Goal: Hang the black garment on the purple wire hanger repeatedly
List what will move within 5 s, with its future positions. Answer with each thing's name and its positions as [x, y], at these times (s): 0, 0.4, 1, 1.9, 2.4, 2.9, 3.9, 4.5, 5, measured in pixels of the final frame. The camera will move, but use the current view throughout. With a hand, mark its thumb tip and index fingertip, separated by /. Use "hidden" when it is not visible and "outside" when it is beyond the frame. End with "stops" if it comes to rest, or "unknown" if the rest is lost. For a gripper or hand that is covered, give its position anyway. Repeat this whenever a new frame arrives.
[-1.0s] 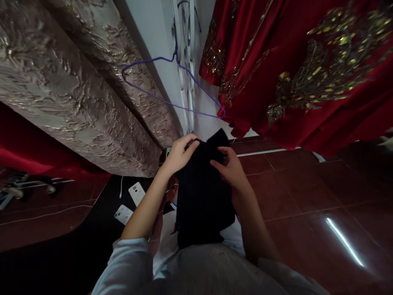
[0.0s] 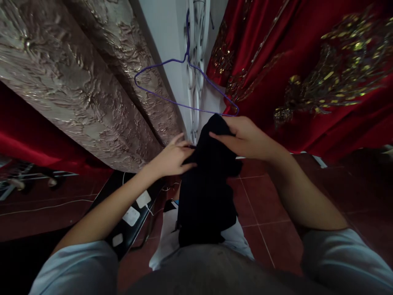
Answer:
black garment: [208, 182] [200, 173] [203, 167] [206, 161] [206, 142] [207, 131] [202, 146] [203, 152] [194, 181]
purple wire hanger: [186, 82] [186, 82] [203, 86] [199, 86] [192, 66] [193, 61] [178, 57] [157, 60] [159, 132]
left hand: [194, 163]/[193, 159] [147, 151]/[144, 156] unknown
right hand: [208, 136]/[210, 139] [199, 110]/[196, 113] [222, 110]/[235, 121] [229, 125]/[233, 101] [257, 85]/[251, 92] [290, 64]/[249, 88] [228, 80]/[228, 105] [219, 66]/[215, 94] [203, 144]/[198, 122]

